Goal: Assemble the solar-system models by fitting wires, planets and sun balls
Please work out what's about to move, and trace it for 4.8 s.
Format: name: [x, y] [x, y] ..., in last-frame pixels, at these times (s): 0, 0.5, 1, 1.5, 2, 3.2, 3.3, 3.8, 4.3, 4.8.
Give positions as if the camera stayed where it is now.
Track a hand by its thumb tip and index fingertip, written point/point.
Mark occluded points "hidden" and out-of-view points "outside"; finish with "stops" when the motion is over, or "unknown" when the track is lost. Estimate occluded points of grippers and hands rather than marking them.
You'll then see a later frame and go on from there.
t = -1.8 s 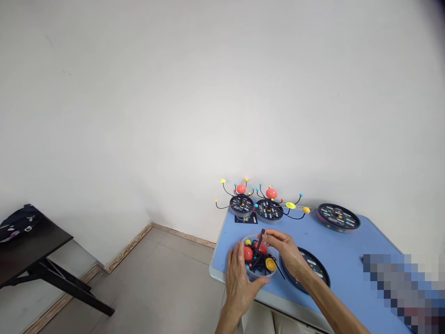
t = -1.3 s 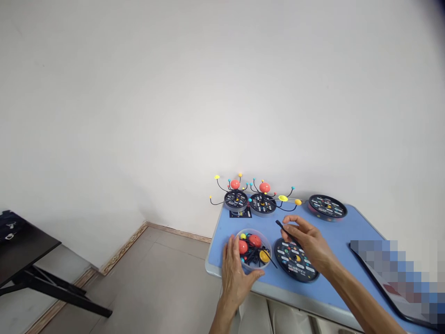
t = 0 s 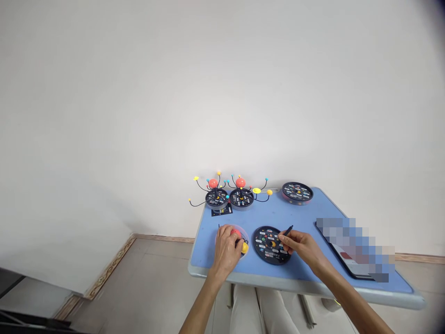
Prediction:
short black center post: [286, 233] [283, 229] [291, 226] [277, 233] [273, 235] [271, 236] stops
left hand: [240, 238]/[243, 242] [245, 245]/[249, 248] [282, 269]/[267, 240] [280, 262]/[263, 235] [278, 263]/[262, 235] [280, 264]/[263, 235] [280, 263]/[263, 235] [279, 263]/[263, 235] [284, 267]/[262, 236] [281, 263]/[270, 238]
right hand: [277, 235]/[279, 241] [274, 234]/[275, 236] [279, 229]/[282, 235] [272, 239]/[273, 240] [272, 241]/[273, 245] [276, 244]/[271, 244] [275, 243]/[270, 245] [273, 241]/[274, 249] [278, 232]/[277, 236] [233, 243]/[235, 251]

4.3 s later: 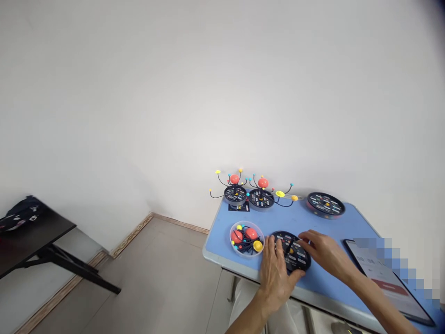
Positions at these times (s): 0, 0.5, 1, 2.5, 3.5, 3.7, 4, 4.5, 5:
curved black wire: hidden hidden hidden [266, 221] [321, 288] [336, 306] [334, 296] [333, 291] [326, 282]
straight black connector arm: hidden hidden hidden hidden hidden hidden hidden [249, 226] [264, 244]
left hand: [299, 274]/[279, 239] [297, 269]/[287, 243] [294, 267]/[288, 245] [299, 272]/[281, 240] [238, 236]/[243, 243] [247, 243]/[252, 243] [249, 239]/[253, 242] [246, 226]/[250, 225] [257, 239]/[254, 239]
right hand: [298, 239]/[296, 242] [249, 238]/[250, 246] [249, 242]/[248, 245] [265, 219]/[267, 225] unknown

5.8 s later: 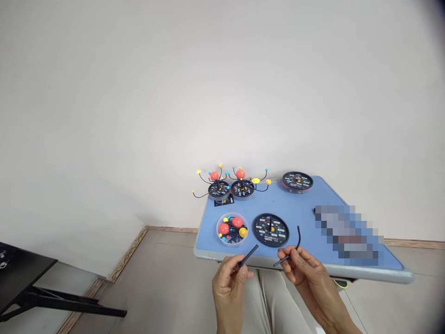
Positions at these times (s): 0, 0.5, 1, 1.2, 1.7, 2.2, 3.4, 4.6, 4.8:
curved black wire: [293, 250] [297, 249] [298, 248] [298, 250] [305, 256] [308, 259] [315, 265] [306, 243] [307, 220]
straight black connector arm: [248, 256] [256, 261] [258, 265] [257, 265] [261, 269] [262, 277] [265, 274] [279, 255] [280, 232]
left hand: [245, 265]/[244, 257] [250, 273]/[249, 263] [252, 275]/[248, 265] [252, 275]/[247, 264] [256, 281]/[252, 269] [248, 281]/[248, 271] [253, 278]/[252, 269] [274, 257]/[274, 250] [277, 237]/[270, 227]
right hand: [291, 247]/[284, 251] [296, 247]/[288, 249] [296, 246]/[288, 250] [296, 247]/[288, 250] [297, 262]/[293, 254] [299, 262]/[292, 263] [298, 268]/[293, 267] [289, 247]/[286, 256] [287, 226]/[287, 236]

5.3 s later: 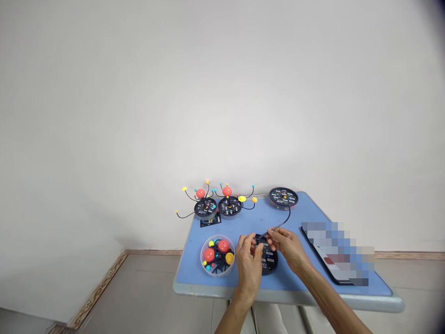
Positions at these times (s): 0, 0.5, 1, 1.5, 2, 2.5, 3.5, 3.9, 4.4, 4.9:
curved black wire: [283, 223] [281, 226] [281, 228] [278, 228] stops
straight black connector arm: [262, 237] [261, 241] [261, 244] [259, 247] [264, 246] stops
curved black wire: hidden hidden hidden hidden hidden hidden [241, 281] [242, 283] [246, 289] [248, 286]
left hand: [258, 243]/[258, 235] [256, 243]/[261, 241] [255, 252]/[262, 251] [255, 252]/[261, 254] [233, 259]/[241, 255] [212, 251]/[220, 250] [243, 299]/[243, 306] [246, 304]/[245, 316] [234, 287]/[250, 309] [239, 297]/[249, 318]
right hand: [265, 229]/[269, 237] [264, 233]/[269, 244] [267, 245]/[261, 253] [268, 246]/[262, 253] [274, 252]/[269, 249] [266, 291]/[259, 291] [238, 289]/[241, 301] [238, 292]/[244, 308] [242, 285]/[249, 302] [244, 284]/[252, 300]

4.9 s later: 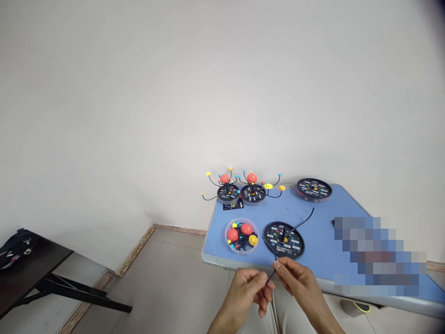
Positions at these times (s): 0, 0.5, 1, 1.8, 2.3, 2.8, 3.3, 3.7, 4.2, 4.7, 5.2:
curved black wire: [275, 263] [278, 267] [299, 270] [307, 273] [303, 265] [288, 263] [281, 263] [279, 268] [291, 268] [298, 268] [303, 266]
straight black connector arm: hidden hidden hidden [246, 229] [268, 257] [266, 256] [263, 256] [260, 259] [267, 285] [273, 272] [273, 272]
left hand: [268, 270]/[275, 290] [274, 279]/[271, 294] [234, 229]/[240, 229] [235, 231]/[240, 234] [261, 261]/[261, 260] [261, 251]/[258, 249] [262, 247]/[265, 252] [258, 245]/[261, 252] [273, 270]/[272, 262] [270, 276]/[270, 270] [270, 272]/[273, 271]
right hand: [273, 260]/[278, 276] [272, 269]/[273, 279] [292, 270]/[289, 278] [298, 272]/[296, 281] [295, 264]/[288, 269] [287, 258]/[281, 260] [279, 260]/[274, 259] [276, 265]/[270, 267] [283, 271]/[279, 276] [292, 267]/[288, 272] [293, 267]/[288, 270]

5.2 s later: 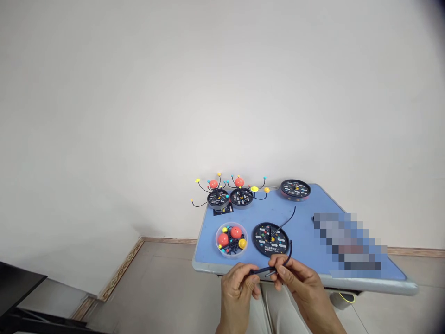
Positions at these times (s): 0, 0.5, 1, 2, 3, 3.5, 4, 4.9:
curved black wire: [286, 262] [290, 257] [302, 260] [321, 259] [321, 263] [322, 263] [325, 264] [322, 263]
straight black connector arm: [260, 271] [255, 268] [258, 272] [275, 268] stops
left hand: [257, 272]/[260, 271] [244, 270]/[248, 269] [246, 275]/[250, 271] [263, 269]/[269, 269] [266, 267]/[272, 268] [264, 268]/[269, 267] [265, 265]/[268, 266] [264, 263]/[264, 263]
right hand: [277, 263]/[274, 268] [283, 257]/[279, 265] [294, 259]/[290, 267] [311, 259]/[309, 268] [310, 262]/[308, 270] [313, 260]/[309, 268] [316, 260]/[312, 269] [312, 259]/[308, 270]

